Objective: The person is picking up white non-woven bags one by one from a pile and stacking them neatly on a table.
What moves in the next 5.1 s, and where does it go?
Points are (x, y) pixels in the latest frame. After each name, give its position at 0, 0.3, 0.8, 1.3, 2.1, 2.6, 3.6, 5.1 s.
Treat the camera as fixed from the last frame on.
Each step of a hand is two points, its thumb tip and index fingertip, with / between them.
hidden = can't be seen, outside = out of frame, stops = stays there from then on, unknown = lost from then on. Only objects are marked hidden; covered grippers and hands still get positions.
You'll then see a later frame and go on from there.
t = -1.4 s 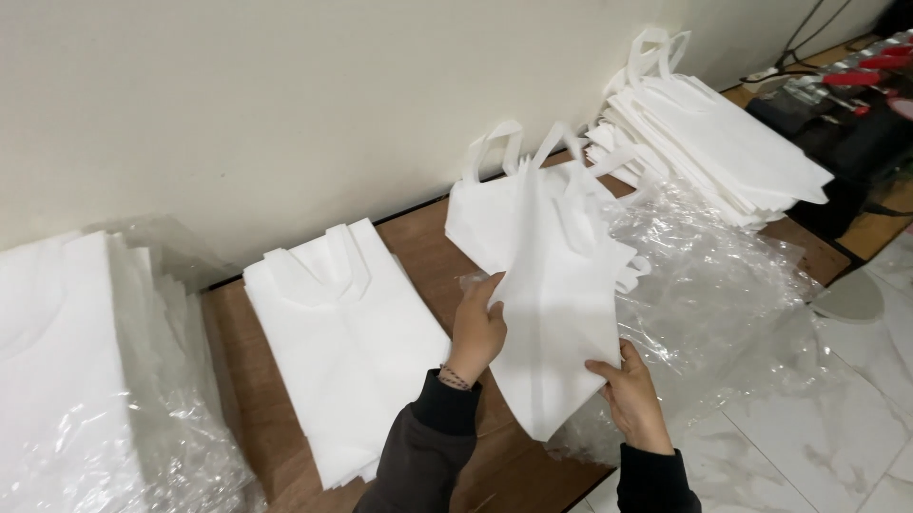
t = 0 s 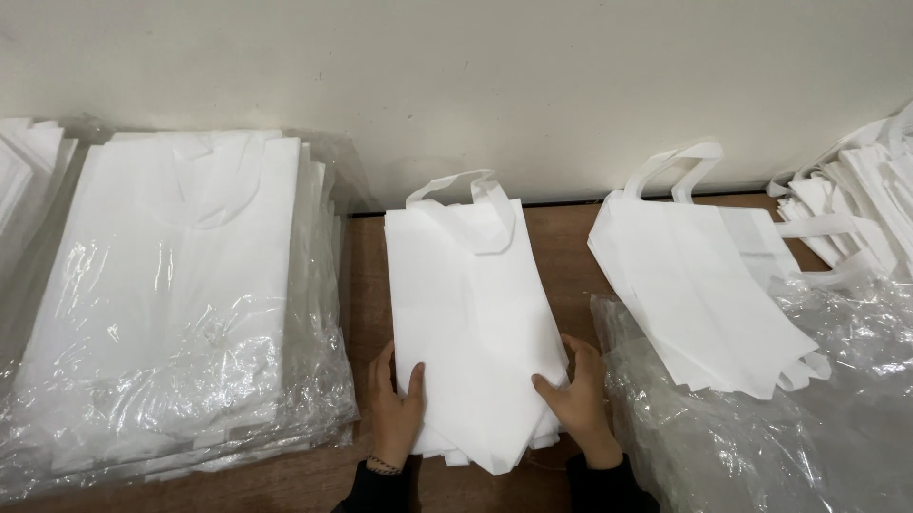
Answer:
white non-woven bag: (699, 292) (699, 292) (699, 292) (699, 292) (699, 292) (699, 292) (744, 313) (476, 336)
left hand: (418, 366)/(392, 341) (419, 366)/(394, 343) (421, 367)/(394, 348) (422, 369)/(396, 348) (518, 336)/(497, 311) (700, 338)/(674, 316) (694, 350)/(656, 332) (420, 366)/(381, 338)
right hand: (537, 377)/(564, 338) (538, 378)/(561, 338) (537, 378)/(562, 338) (537, 377)/(562, 338) (611, 372)/(626, 343) (813, 395)/(825, 381) (812, 395)/(832, 373) (546, 380)/(567, 342)

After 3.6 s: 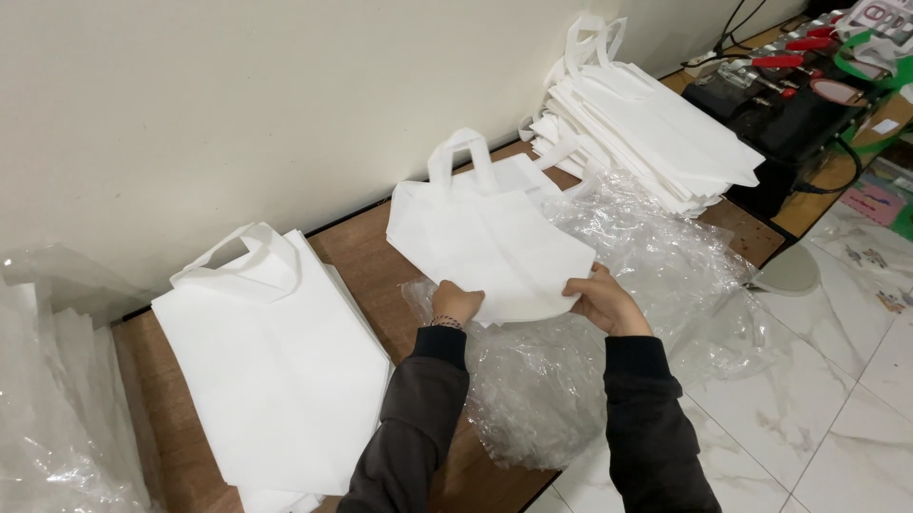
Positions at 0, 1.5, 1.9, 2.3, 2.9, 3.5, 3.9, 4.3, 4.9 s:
white non-woven bag: (492, 249) (279, 371) (276, 370) (281, 368) (290, 358) (273, 335) (274, 365) (319, 340) (347, 367)
stack of white non-woven bags: (280, 379) (280, 379) (280, 379) (288, 384) (296, 375) (280, 352) (279, 383) (316, 350) (343, 374)
left hand: (483, 295)/(458, 292) (223, 439)/(174, 432) (206, 405)/(194, 431) (227, 396)/(203, 422) (240, 390)/(228, 404) (220, 384)/(232, 380) (263, 408)/(261, 433) (201, 454)/(223, 437) (254, 455)/(240, 493)
right hand: (560, 290)/(576, 265) (361, 385)/(370, 341) (360, 387)/(363, 351) (361, 383)/(369, 352) (368, 370)/(377, 337) (386, 451)/(374, 435) (350, 403)/(370, 374) (394, 390)/(400, 320) (422, 370)/(463, 311)

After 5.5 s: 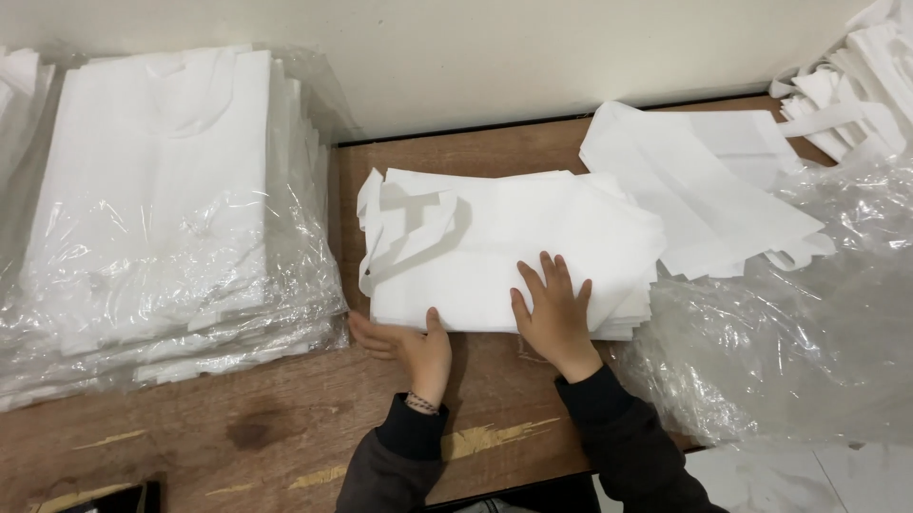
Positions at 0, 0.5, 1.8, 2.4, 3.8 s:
left hand: (428, 308)/(345, 313) (415, 317)/(358, 305) (410, 333)/(433, 303) (427, 331)/(438, 315) (393, 273)/(388, 254)
right hand: (514, 291)/(520, 269) (518, 290)/(522, 262) (516, 291)/(521, 263) (513, 295)/(516, 268) (518, 301)/(486, 277)

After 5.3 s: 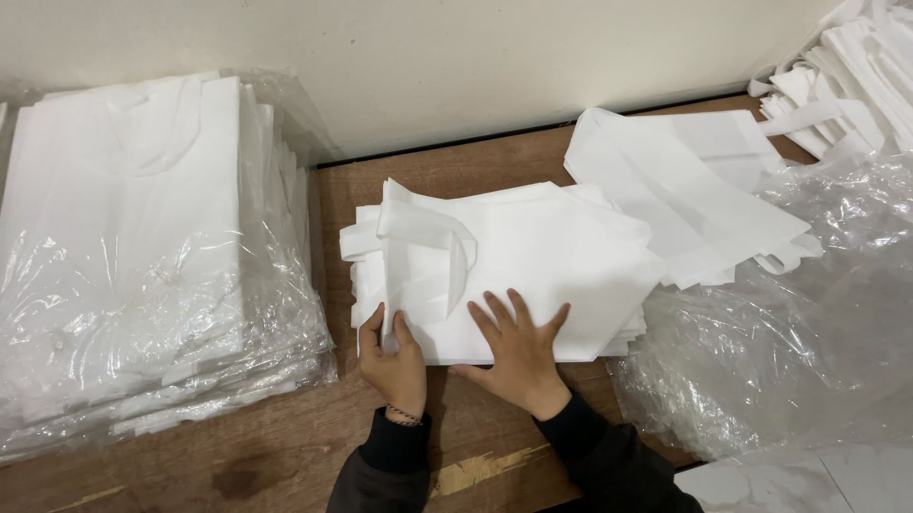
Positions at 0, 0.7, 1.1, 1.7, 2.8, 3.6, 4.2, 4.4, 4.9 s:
left hand: (396, 317)/(384, 308) (492, 303)/(503, 281) (531, 312)/(536, 281) (566, 324)/(559, 288) (382, 337)/(369, 316) (391, 327)/(385, 323) (473, 361)/(467, 316) (463, 353)/(477, 305) (524, 327)/(545, 302)
right hand: (452, 368)/(472, 306) (500, 359)/(515, 304) (496, 362)/(522, 297) (520, 341)/(560, 297) (545, 307)/(553, 287) (546, 308)/(545, 299) (545, 308)/(549, 287) (542, 308)/(551, 290) (558, 300)/(538, 315)

